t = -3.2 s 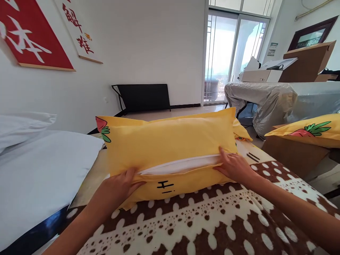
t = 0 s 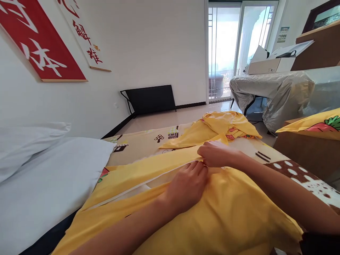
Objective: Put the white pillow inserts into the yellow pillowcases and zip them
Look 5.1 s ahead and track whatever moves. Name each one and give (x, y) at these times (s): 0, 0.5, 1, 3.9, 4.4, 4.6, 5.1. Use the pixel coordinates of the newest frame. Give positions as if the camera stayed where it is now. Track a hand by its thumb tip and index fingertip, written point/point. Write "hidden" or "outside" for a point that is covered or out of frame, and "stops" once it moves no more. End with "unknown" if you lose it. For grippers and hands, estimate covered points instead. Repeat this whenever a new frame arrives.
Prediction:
yellow pillowcase: (175, 202) (169, 192) (167, 180) (170, 170) (170, 167) (171, 166) (174, 166)
white pillow insert: (146, 188) (164, 180) (166, 186) hidden hidden (162, 187) (168, 184)
right hand: (207, 158)/(207, 159) (216, 149)/(209, 146) (227, 152)/(218, 150) (225, 149)/(217, 144) stops

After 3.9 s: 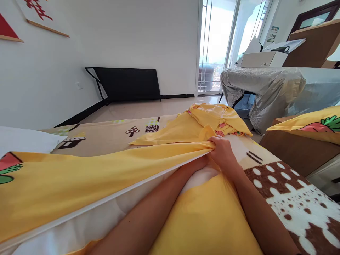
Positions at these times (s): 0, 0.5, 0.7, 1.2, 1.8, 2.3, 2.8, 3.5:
white pillow insert: hidden hidden (112, 218) (116, 221) (115, 222) (114, 222) (113, 221) (109, 227)
right hand: (216, 152)/(206, 144) (215, 150)/(206, 141) (216, 149)/(206, 142) (216, 149)/(207, 144) (215, 150)/(207, 143) (214, 151)/(204, 145) (213, 150)/(202, 144) (208, 152)/(199, 146)

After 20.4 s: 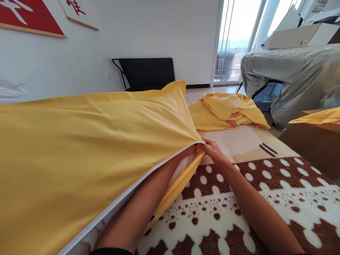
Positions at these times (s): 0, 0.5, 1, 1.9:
yellow pillowcase: (101, 159) (98, 157) (73, 163) hidden

